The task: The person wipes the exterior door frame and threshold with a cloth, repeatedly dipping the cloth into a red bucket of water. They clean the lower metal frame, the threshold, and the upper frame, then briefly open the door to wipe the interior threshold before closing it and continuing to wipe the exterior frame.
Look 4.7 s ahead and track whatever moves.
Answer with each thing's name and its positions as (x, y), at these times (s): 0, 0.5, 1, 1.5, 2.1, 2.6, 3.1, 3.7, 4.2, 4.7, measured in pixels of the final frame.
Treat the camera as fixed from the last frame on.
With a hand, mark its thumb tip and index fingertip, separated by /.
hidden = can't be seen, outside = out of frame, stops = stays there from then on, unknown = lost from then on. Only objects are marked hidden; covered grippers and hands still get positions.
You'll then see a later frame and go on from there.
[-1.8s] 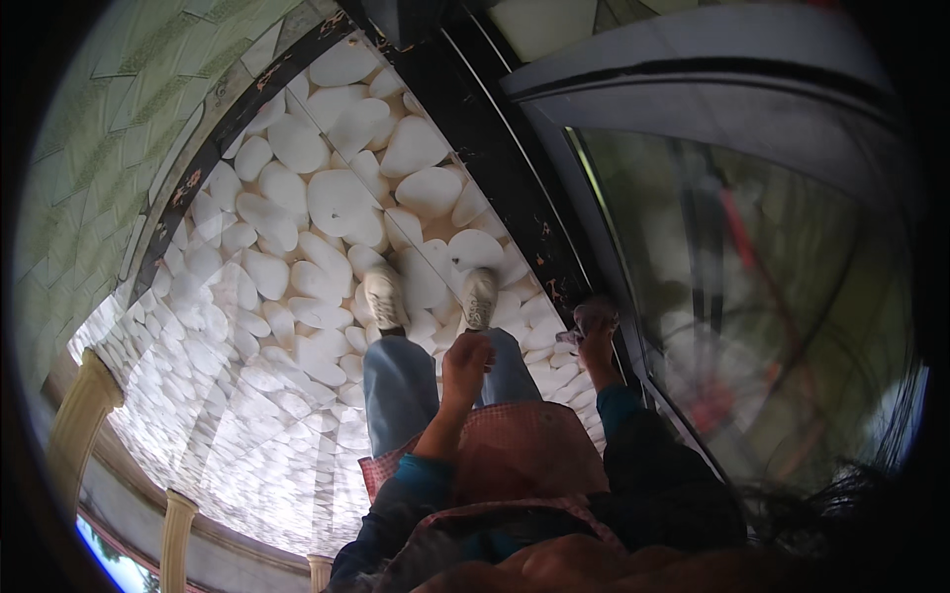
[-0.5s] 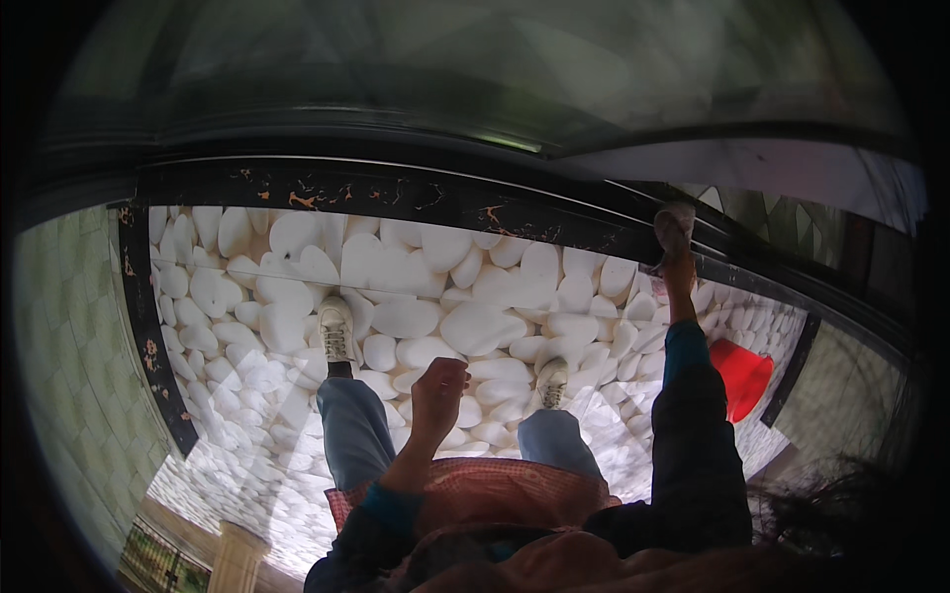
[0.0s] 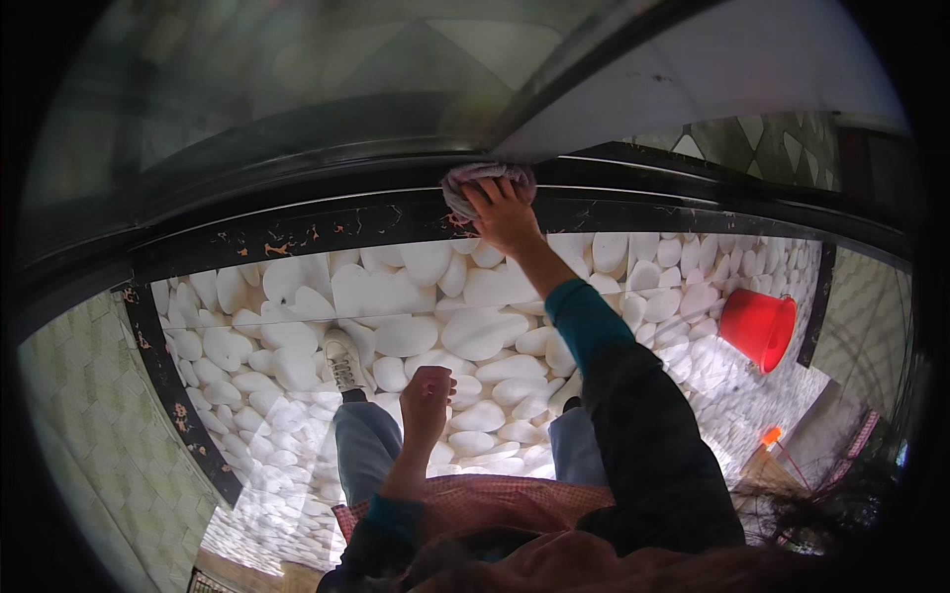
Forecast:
pinkish-gray cleaning cloth: (487, 185) (669, 183) (610, 166) (636, 186) (695, 210) (586, 421) (727, 400) (715, 384) (707, 282) (623, 191)
left hand: (447, 377)/(449, 375) (459, 375)/(460, 373) (458, 366)/(459, 367) (476, 364)/(476, 364) (474, 371)/(473, 371) (559, 415)/(558, 410) (740, 423)/(723, 414) (653, 282)/(644, 268) (656, 302)/(653, 300) (662, 292)/(658, 290)
right hand: (484, 223)/(472, 192) (648, 194)/(656, 170) (594, 194)/(608, 168) (610, 215)/(624, 192) (697, 231)/(704, 221) (638, 414)/(613, 401) (714, 443)/(719, 400) (728, 385)/(708, 373) (709, 304)/(714, 286) (621, 226)/(615, 199)

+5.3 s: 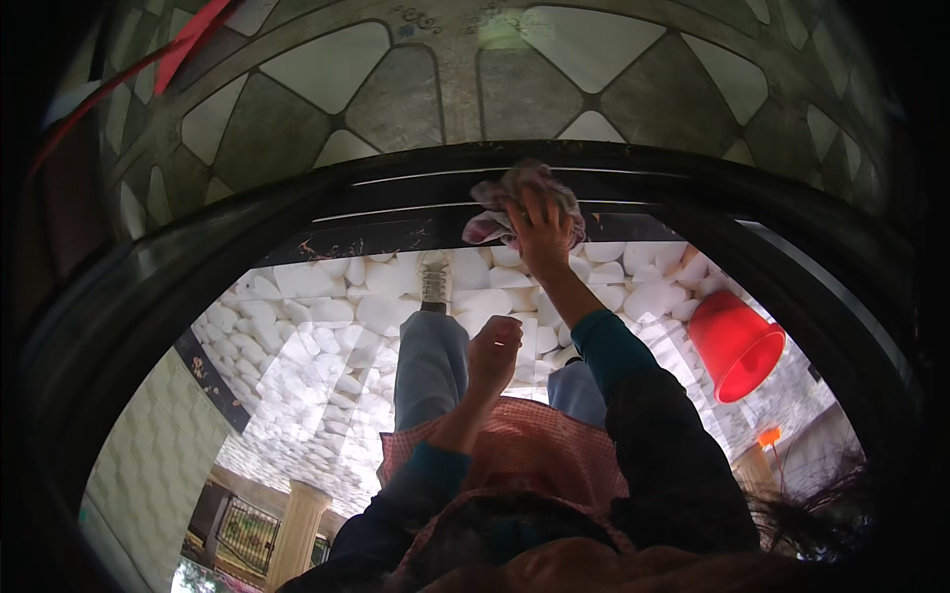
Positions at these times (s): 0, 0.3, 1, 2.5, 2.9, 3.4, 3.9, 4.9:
pinkish-gray cleaning cloth: (524, 203) (590, 214) (266, 483) (232, 573) (261, 564) (267, 562) (273, 562) outside
red long-handled floor squeegee: (101, 92) (101, 92) (101, 92) hidden hidden hidden outside hidden
left hand: (517, 328)/(518, 325) (520, 320)/(515, 308) (278, 507)/(259, 461) outside/(230, 560) (290, 592)/(260, 548) (294, 591)/(264, 544) outside/(268, 541) outside
right hand: (528, 224)/(519, 200) (587, 241)/(588, 214) unknown

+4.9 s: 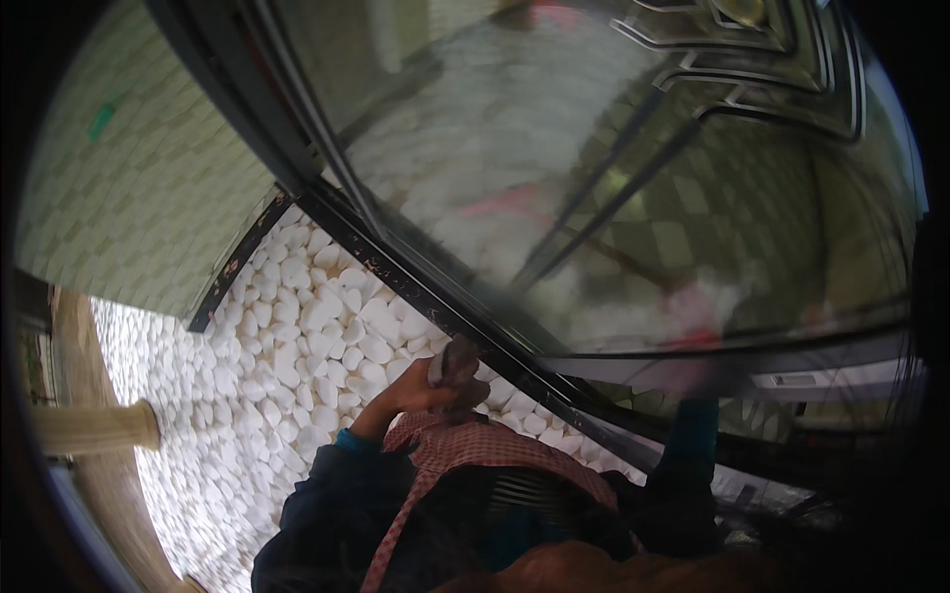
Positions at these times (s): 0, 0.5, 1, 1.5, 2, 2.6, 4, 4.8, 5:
pinkish-gray cleaning cloth: (457, 372) (455, 378) (463, 399) (460, 436) (361, 414) (228, 370) (179, 265) (176, 254) (177, 251)
red long-handled floor squeegee: (601, 249) (660, 275) (718, 345) (632, 493) (350, 442) (227, 339) (181, 268) (194, 254) (195, 251)
gray-framed sliding glass door: (594, 178) (594, 178) (594, 178) (594, 178) (594, 178) (554, 130) (573, 260) (628, 327) (627, 331)
left hand: (455, 396)/(456, 378) (449, 398)/(454, 378) (455, 416)/(463, 397) (457, 451)/(461, 431) (371, 443)/(368, 418) (218, 347)/(217, 347) (170, 251)/(171, 252) (169, 236)/(169, 235) (172, 232)/(172, 230)
right hand: (706, 285)/(712, 275) (773, 282)/(773, 274) (827, 374)/(817, 374) (855, 490)/(833, 495) (304, 453)/(314, 445) (219, 242)/(225, 223) (397, 189)/(407, 178) (464, 246)/(473, 231) (469, 252)/(480, 237)

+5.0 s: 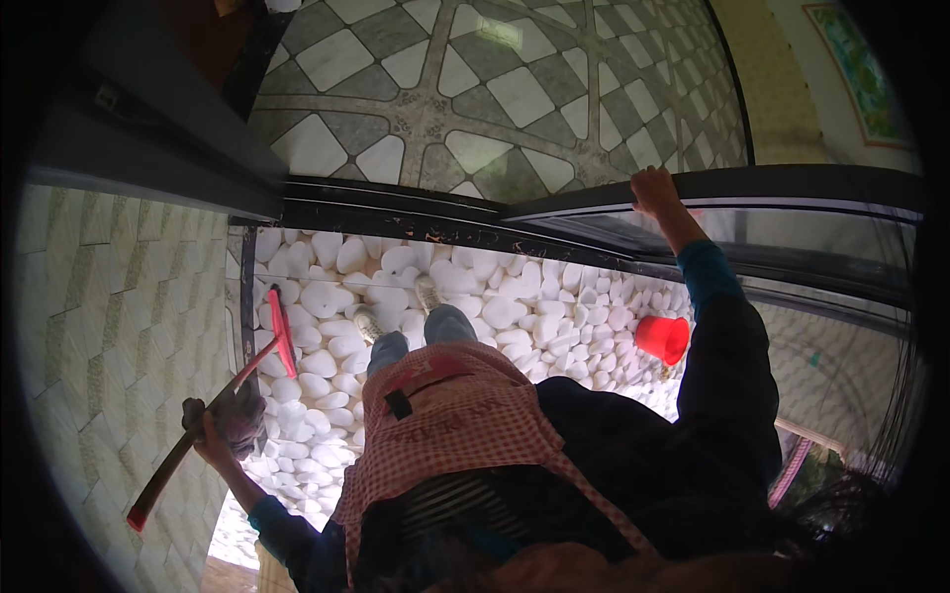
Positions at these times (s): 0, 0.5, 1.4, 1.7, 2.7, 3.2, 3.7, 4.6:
pinkish-gray cleaning cloth: (233, 420) (234, 409) (214, 390) (215, 389) (221, 386) (227, 385) (228, 379) (178, 349)
red long-handled floor squeegee: (229, 388) (229, 384) (215, 361) (217, 359) (224, 355) (229, 354) (215, 361) (191, 323)
gray-framed sliding glass door: (738, 230) (734, 231) (738, 243) (740, 247) (748, 260) (747, 267) (771, 264) (771, 264)
left hand: (204, 410)/(196, 406) (202, 406)/(196, 399) (181, 382)/(174, 377) (182, 380)/(174, 377) (186, 379)/(177, 375) (190, 374)/(180, 368) (189, 371)/(177, 363) (145, 334)/(142, 330)
right hand: (637, 206)/(641, 191) (651, 213)/(657, 200) (683, 235)/(687, 217) (691, 238)/(694, 220) (714, 238)/(715, 237) (721, 244)/(723, 242) (664, 269)/(663, 256) (663, 299)/(668, 291)

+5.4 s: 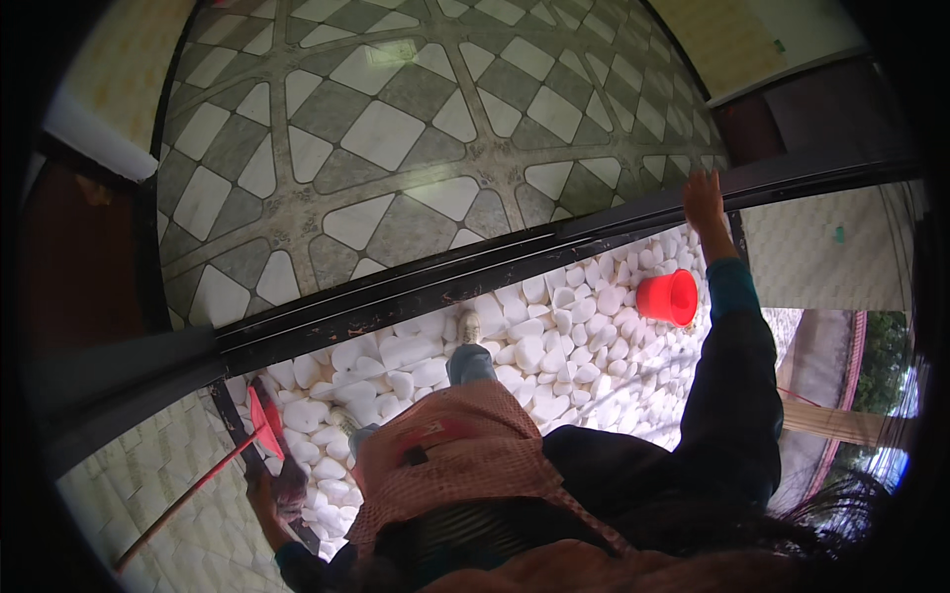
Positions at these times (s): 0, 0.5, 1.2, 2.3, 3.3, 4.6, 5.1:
pinkish-gray cleaning cloth: (283, 486) (403, 355) (370, 376) (675, 210) (573, 239) (481, 273) (478, 264)
left hand: (266, 470)/(256, 463) (394, 347)/(385, 337) (363, 368)/(356, 357) (505, 316)/(502, 312) (487, 313)/(487, 311) (463, 304)/(463, 302) (452, 310)/(453, 307)
right hand: (687, 196)/(691, 186) (689, 202)/(691, 174) (706, 200)/(707, 177) (672, 231)/(666, 217) (575, 241)/(577, 232) (483, 287)/(485, 271) (478, 276)/(475, 264)

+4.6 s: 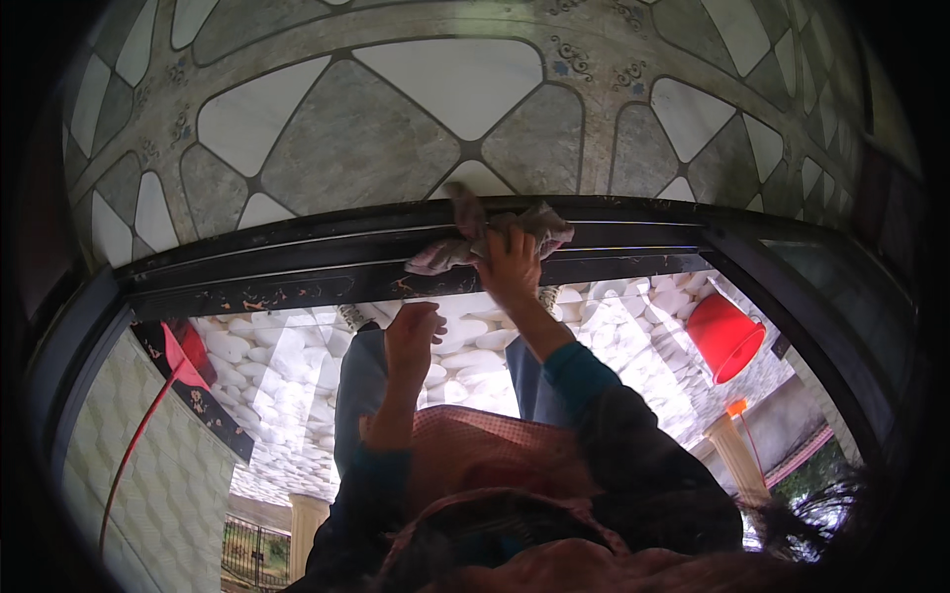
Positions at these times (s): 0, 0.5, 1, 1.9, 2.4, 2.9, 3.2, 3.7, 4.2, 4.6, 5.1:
pinkish-gray cleaning cloth: (494, 234) (494, 219) (382, 221) (548, 208) (434, 198) (496, 201) (585, 205) (650, 206) (599, 213) (360, 203) (339, 229)
left hand: (430, 314)/(434, 307) (404, 328)/(410, 319) (381, 328)/(387, 321) (369, 334)/(373, 326) (380, 325)/(383, 317) (405, 316)/(410, 310) (417, 312)/(421, 306) (423, 310)/(427, 304) (395, 320)/(400, 312) (340, 339)/(346, 331) (321, 343)/(325, 335)
right hand: (489, 260)/(504, 233) (485, 242)/(487, 219) (382, 250)/(383, 234) (530, 208)/(541, 204) (429, 231)/(437, 216) (474, 224)/(483, 216) (571, 226)/(577, 207) (625, 219)/(635, 208) (587, 222)/(593, 200) (352, 228)/(358, 216) (354, 259)/(326, 225)

